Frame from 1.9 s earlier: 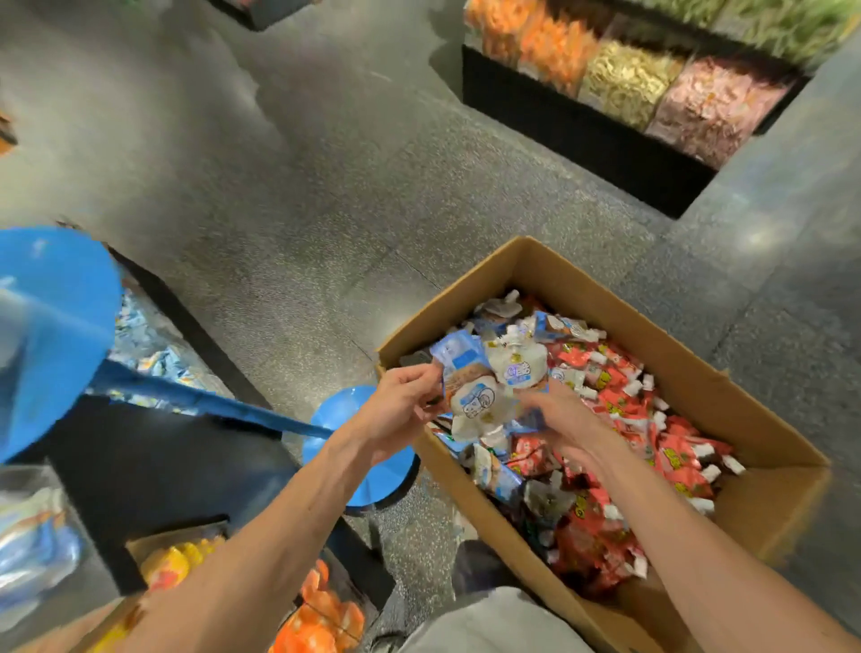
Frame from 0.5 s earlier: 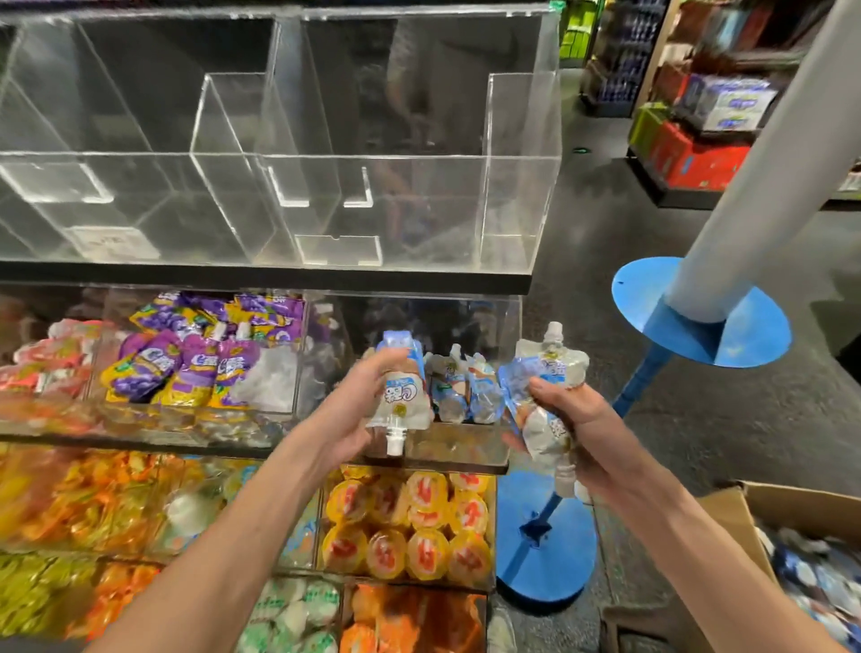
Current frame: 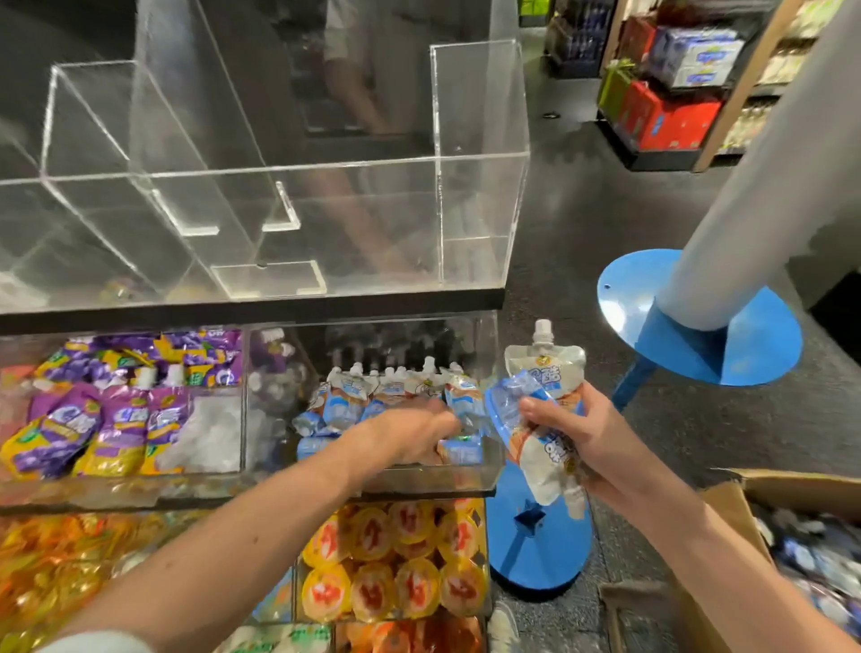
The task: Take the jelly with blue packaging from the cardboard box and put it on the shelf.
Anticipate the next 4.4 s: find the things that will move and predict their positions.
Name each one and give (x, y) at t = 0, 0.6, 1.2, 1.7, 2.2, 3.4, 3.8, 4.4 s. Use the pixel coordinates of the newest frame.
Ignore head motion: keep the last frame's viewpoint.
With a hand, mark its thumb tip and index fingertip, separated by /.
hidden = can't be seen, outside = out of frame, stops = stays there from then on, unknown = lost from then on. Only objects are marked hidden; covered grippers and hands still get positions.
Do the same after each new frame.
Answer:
bunch of blue and white jelly pouches: (538, 415) (533, 443) (508, 437) (510, 429) (508, 402) (427, 412) (325, 394) (337, 413)
left hand: (438, 447)/(435, 439) (451, 454)/(433, 428) (438, 428)/(464, 430) (459, 430)/(475, 384) (443, 408)/(448, 391) (419, 462)/(418, 422) (301, 396)/(307, 390) (299, 394)/(310, 377)
right hand: (515, 406)/(518, 384) (507, 437)/(518, 406) (485, 427)/(495, 396) (488, 414)/(496, 389) (504, 368)/(487, 376) (409, 416)/(432, 407) (321, 399)/(335, 385) (340, 395)/(343, 391)

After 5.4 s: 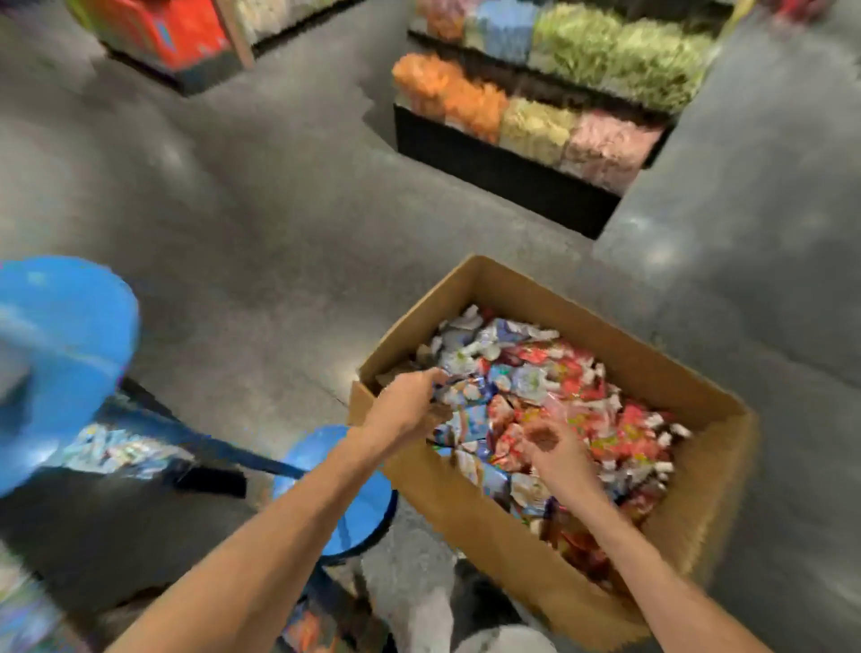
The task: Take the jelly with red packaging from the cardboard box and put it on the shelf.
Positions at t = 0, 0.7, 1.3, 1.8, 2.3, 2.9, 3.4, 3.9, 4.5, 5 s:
red jelly pouch: hidden hidden hidden (496, 428) (482, 407) outside hidden hidden hidden hidden
bunch of red jelly pouches: hidden (576, 413) (576, 413) (578, 417) (561, 423) outside hidden hidden hidden hidden
left hand: (451, 418)/(445, 391) (534, 472)/(531, 424) (517, 466)/(524, 423) (517, 437)/(496, 414) (477, 400)/(473, 394) outside unknown
right hand: (520, 442)/(519, 436) (547, 425)/(571, 409) (537, 437)/(563, 402) (549, 432)/(556, 406) (552, 438)/(552, 419) outside unknown

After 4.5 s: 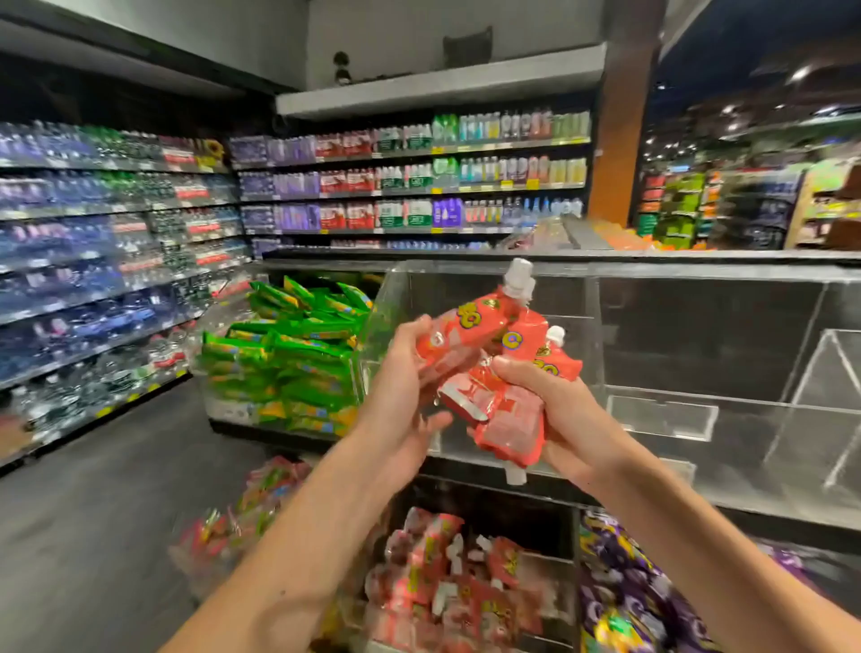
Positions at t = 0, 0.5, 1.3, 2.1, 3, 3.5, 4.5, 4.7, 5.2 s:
red jelly pouch: (465, 329) (417, 335) (412, 394) (405, 398) (405, 398) (405, 398) hidden hidden hidden
bunch of red jelly pouches: (514, 397) (502, 316) (511, 314) (474, 335) (455, 398) (455, 401) (468, 401) stops
left hand: (433, 322)/(478, 341) (433, 339)/(421, 333) (400, 395)/(408, 383) (435, 344)/(411, 334) (440, 382)/(439, 360) (453, 385)/(456, 371) outside unknown
right hand: (491, 369)/(479, 358) (489, 302)/(491, 302) (494, 306)/(496, 302) (442, 322)/(457, 329) (457, 386)/(464, 397) (479, 391)/(470, 398) outside unknown

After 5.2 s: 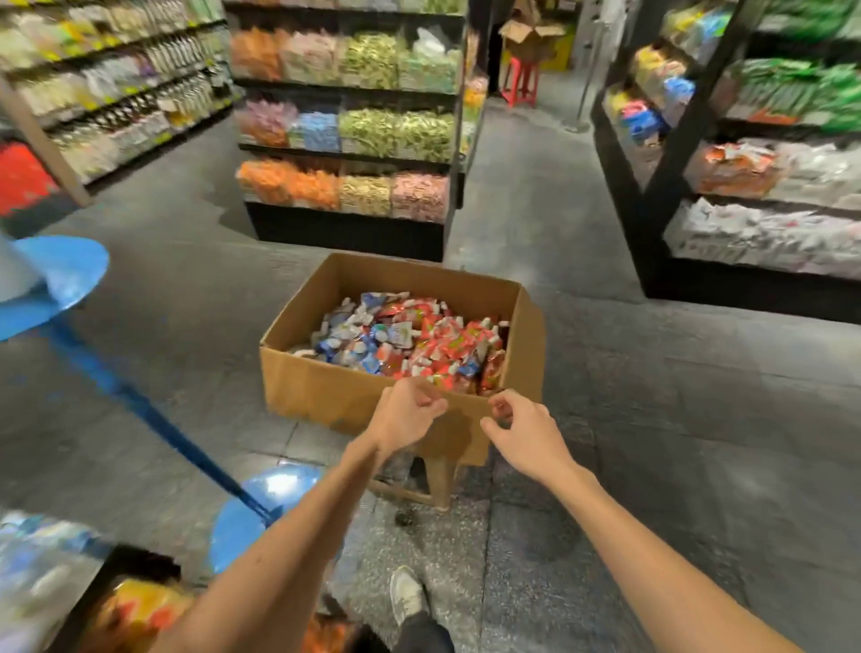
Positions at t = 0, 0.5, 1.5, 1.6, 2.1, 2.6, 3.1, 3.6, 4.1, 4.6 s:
bunch of red jelly pouches: hidden hidden (420, 359) (416, 348) (399, 337) (400, 319) (320, 439) hidden hidden hidden
red jelly pouch: hidden hidden (452, 339) (452, 339) (442, 339) (424, 297) (338, 409) hidden hidden hidden
left hand: (446, 399)/(437, 404) (444, 369)/(426, 349) (432, 364)/(420, 360) (431, 351)/(413, 352) (411, 329)/(406, 342) (402, 301)/(401, 316) (321, 398)/(313, 392) unknown
right hand: (481, 417)/(485, 404) (482, 337)/(482, 334) (449, 336)/(459, 337) (454, 338)/(461, 334) (442, 332)/(445, 326) (425, 293)/(426, 288) (315, 416)/(323, 406) unknown

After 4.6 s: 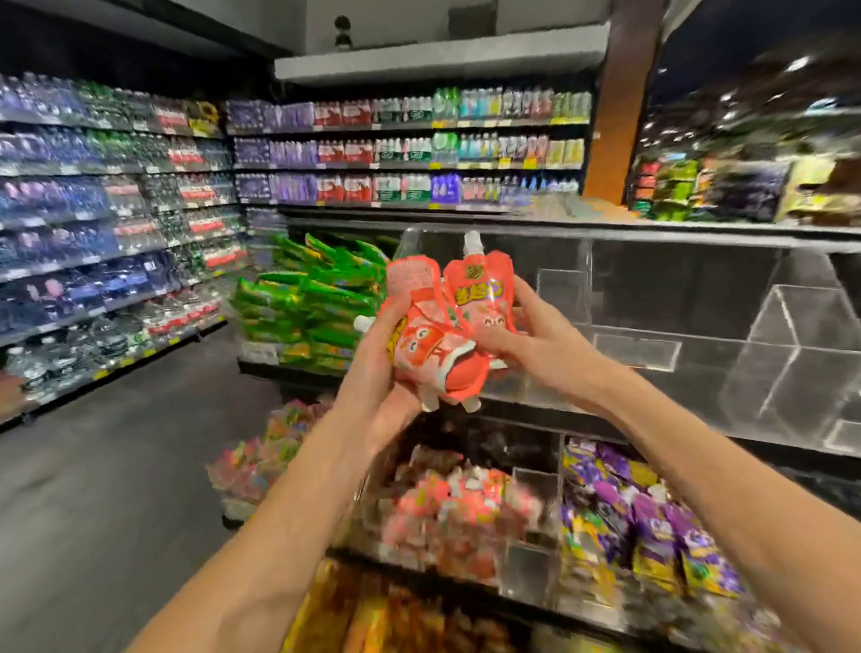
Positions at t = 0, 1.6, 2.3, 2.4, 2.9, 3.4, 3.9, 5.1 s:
bunch of red jelly pouches: (428, 334) (435, 258) (462, 264) (462, 268) (455, 271) (458, 274) (453, 268) (472, 306)
red jelly pouch: (480, 296) (504, 350) stops
left hand: (415, 290)/(455, 297) (435, 226)/(444, 240) (464, 230)/(475, 249) (465, 234)/(471, 251) (455, 235)/(443, 252) (463, 240)/(451, 256) (457, 240)/(450, 257) (449, 330)/(460, 309)
right hand: (473, 335)/(474, 281) (493, 337)/(501, 332) (474, 263)/(477, 257) (485, 276)/(489, 269) (519, 287)/(525, 281) (519, 298)/(525, 299) (457, 265)/(450, 266) (484, 303)/(475, 306)

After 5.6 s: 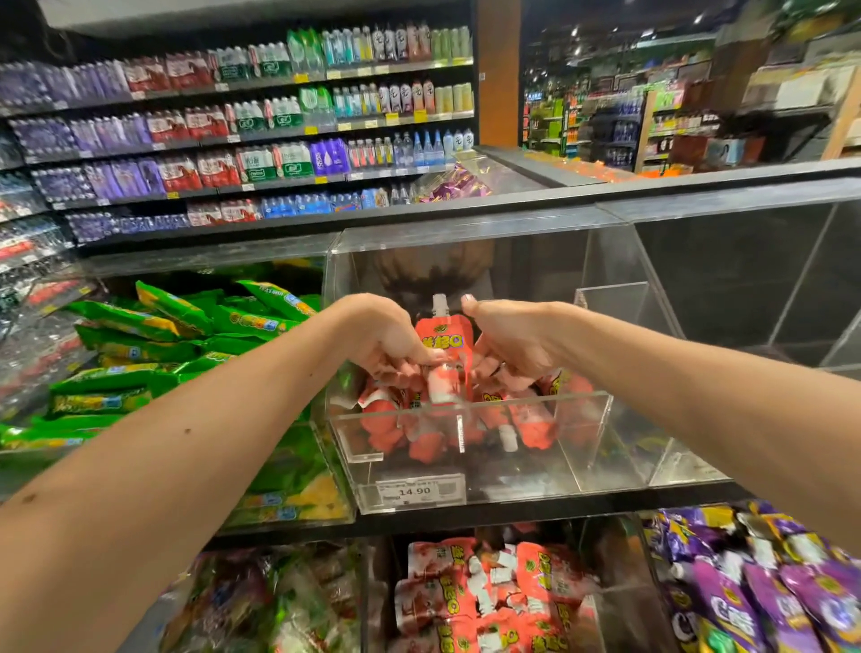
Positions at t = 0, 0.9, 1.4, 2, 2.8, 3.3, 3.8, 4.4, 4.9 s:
left hand: (441, 361)/(423, 373) (528, 340)/(518, 340) unknown
right hand: (462, 308)/(470, 366) (528, 398)/(521, 379) unknown

